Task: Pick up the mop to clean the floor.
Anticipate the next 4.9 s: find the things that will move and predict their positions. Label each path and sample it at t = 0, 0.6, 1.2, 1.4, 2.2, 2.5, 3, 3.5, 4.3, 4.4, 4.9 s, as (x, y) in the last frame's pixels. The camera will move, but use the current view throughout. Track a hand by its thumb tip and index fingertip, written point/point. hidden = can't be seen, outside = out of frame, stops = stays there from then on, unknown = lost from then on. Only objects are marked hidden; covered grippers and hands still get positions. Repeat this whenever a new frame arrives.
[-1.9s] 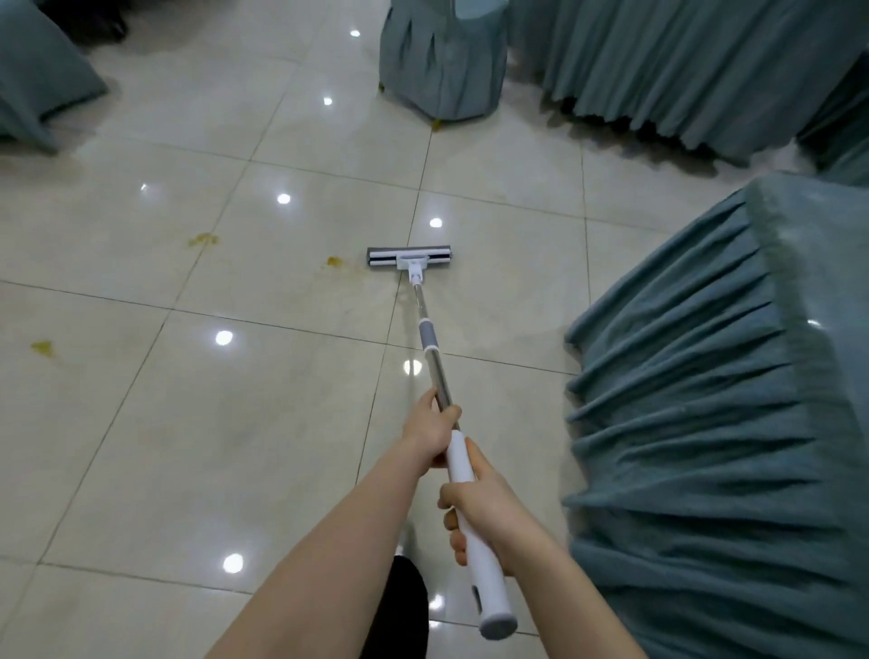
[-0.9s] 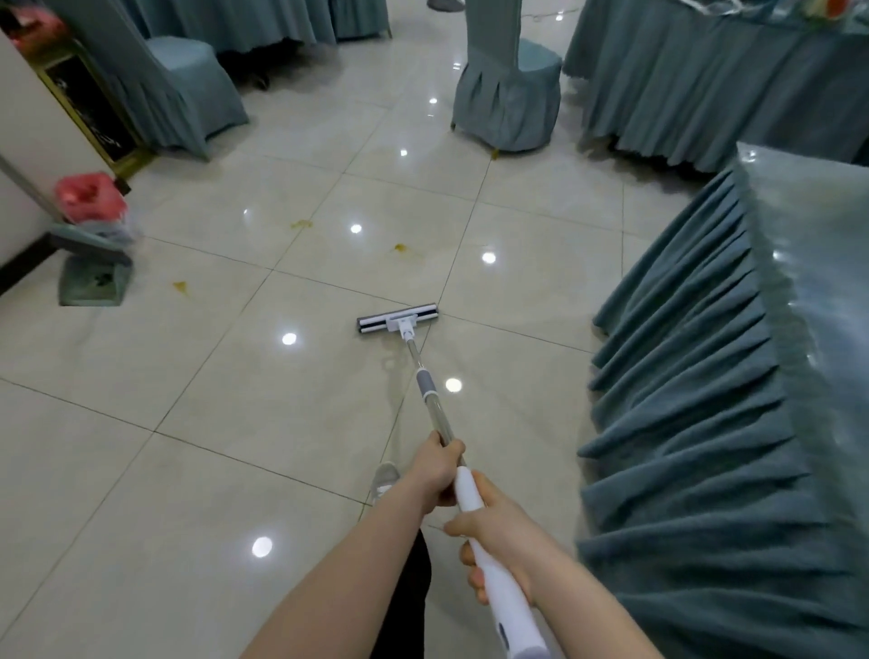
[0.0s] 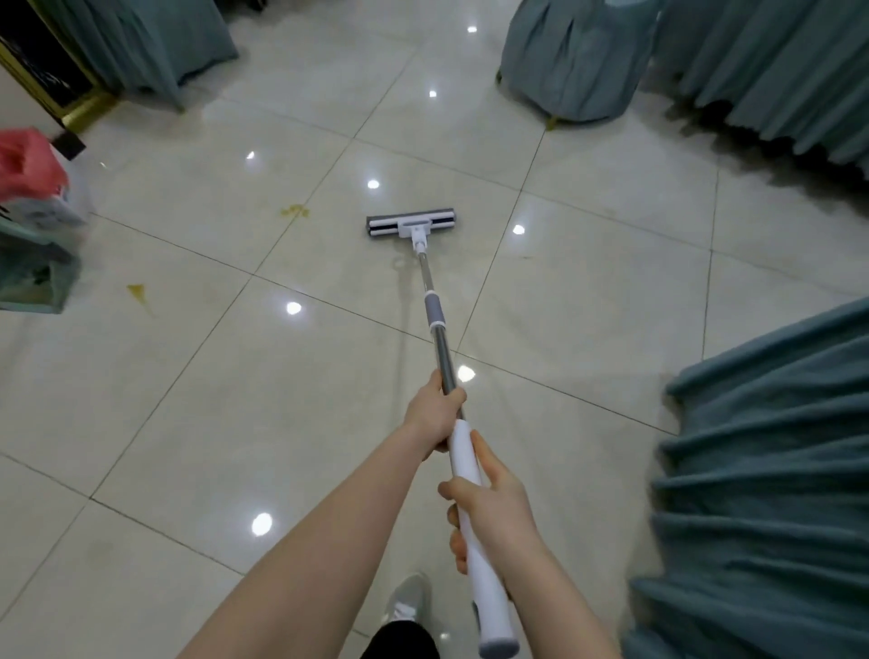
white sponge mop with metal pole: (434, 310) outside (549, 392) (516, 272) (420, 428) outside (295, 587) (243, 199) (310, 7) outside outside
left hand: (459, 390)/(460, 382) outside (572, 479)/(575, 476) (542, 350)/(539, 341) (488, 536)/(484, 494) outside (423, 654)/(423, 640) (333, 278)/(339, 281) (363, 68)/(366, 75) (363, 58)/(366, 66) (421, 14)/(418, 20)
right hand: (448, 488)/(462, 419) outside (556, 609)/(578, 576) (525, 418)/(517, 368) outside/(472, 601) outside outside (309, 333)/(276, 292) (392, 55)/(369, 46) (395, 40)/(371, 30) outside

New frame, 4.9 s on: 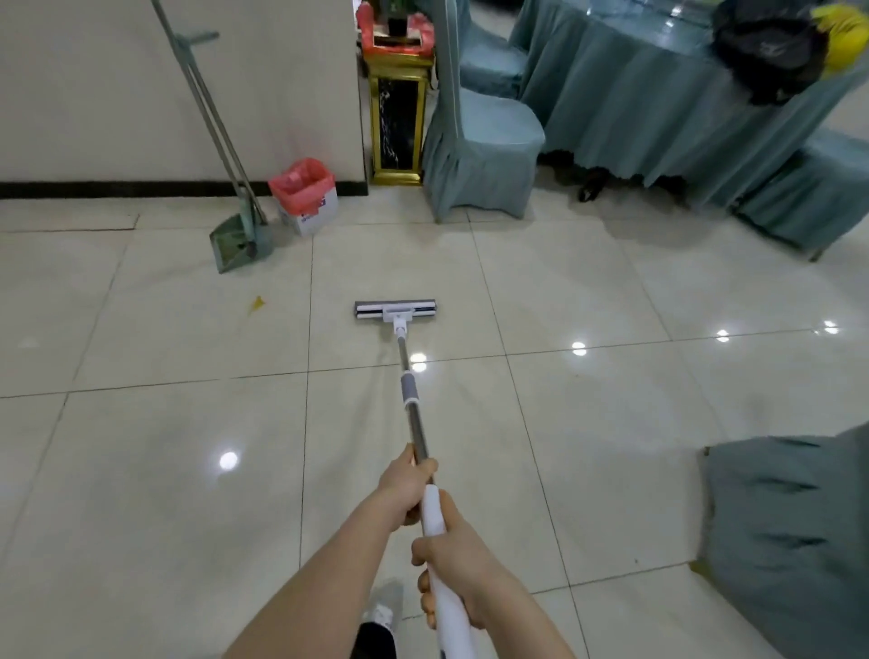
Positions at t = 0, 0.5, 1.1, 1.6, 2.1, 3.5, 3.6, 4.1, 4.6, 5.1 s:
white sponge mop with metal pole: (409, 387) (589, 594) outside outside outside (321, 294) (302, 256) (193, 179) (39, 119) outside
left hand: (432, 464)/(434, 460) (631, 649)/(627, 635) outside outside outside (376, 333)/(380, 337) (362, 291)/(366, 295) (255, 219)/(257, 221) (96, 159)/(98, 164) (0, 121)/(10, 131)
right hand: (423, 557)/(412, 506) outside outside outside outside (412, 355)/(392, 351) (395, 299)/(378, 298) (274, 213)/(251, 209) (83, 155)/(74, 155) outside

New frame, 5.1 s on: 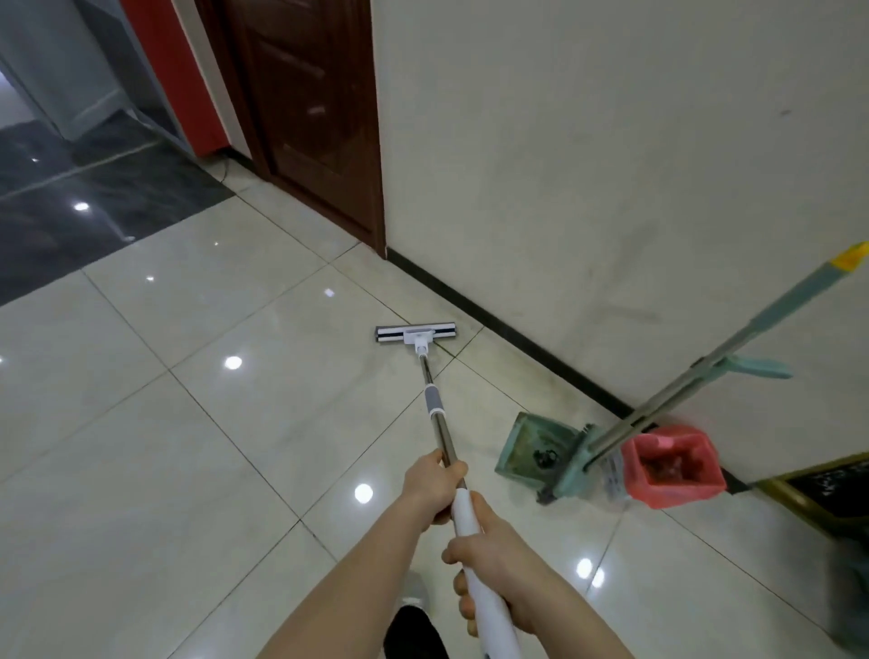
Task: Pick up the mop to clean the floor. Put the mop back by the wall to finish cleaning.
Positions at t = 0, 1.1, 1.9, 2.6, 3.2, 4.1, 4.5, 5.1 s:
white sponge mop with metal pole: (433, 399) (288, 396) (231, 298) (360, 171) (444, 141) (461, 152) (440, 195) (440, 195)
green broom and dustpan set: (654, 405) (654, 405) (654, 405) (654, 405) (654, 405) (654, 405) (654, 405) (675, 412)
left hand: (460, 463)/(459, 465) (180, 451)/(190, 441) (79, 250)/(100, 262) (331, 50)/(336, 52) (453, 13)/(459, 18) (480, 25)/(480, 22) (496, 70)/(487, 56) (725, 250)/(740, 245)
right hand: (452, 552)/(446, 513) (13, 508)/(36, 484) outside outside outside outside (548, 42)/(551, 41) (819, 220)/(824, 222)

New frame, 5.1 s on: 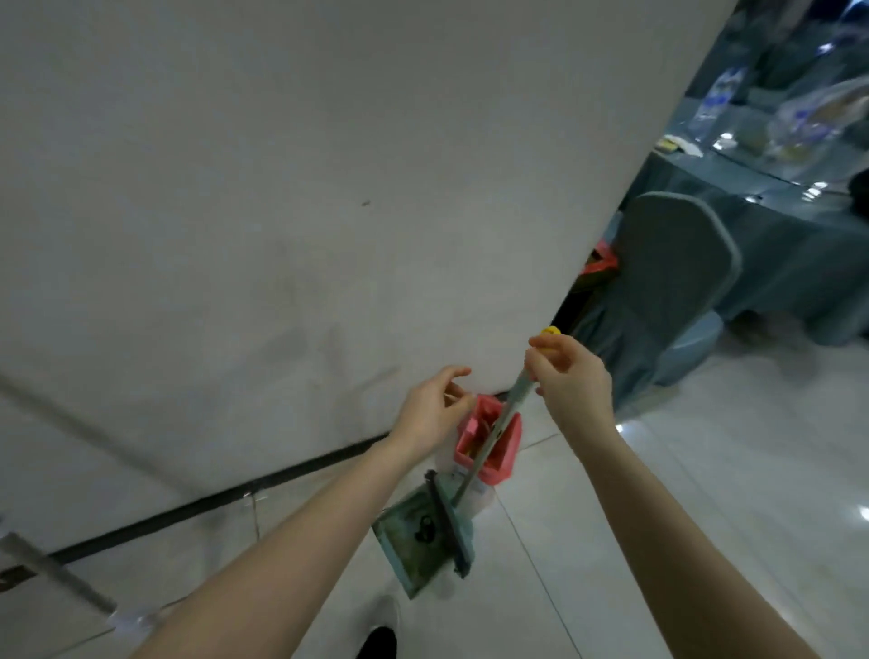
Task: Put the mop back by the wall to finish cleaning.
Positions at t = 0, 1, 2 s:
green broom and dustpan set: (489, 442) (423, 440) (326, 438)
left hand: (476, 394)/(473, 371) (441, 379)/(438, 368) (307, 362)/(299, 358)
right hand: (532, 350)/(530, 342) (427, 316)/(427, 310) (268, 304)/(269, 297)

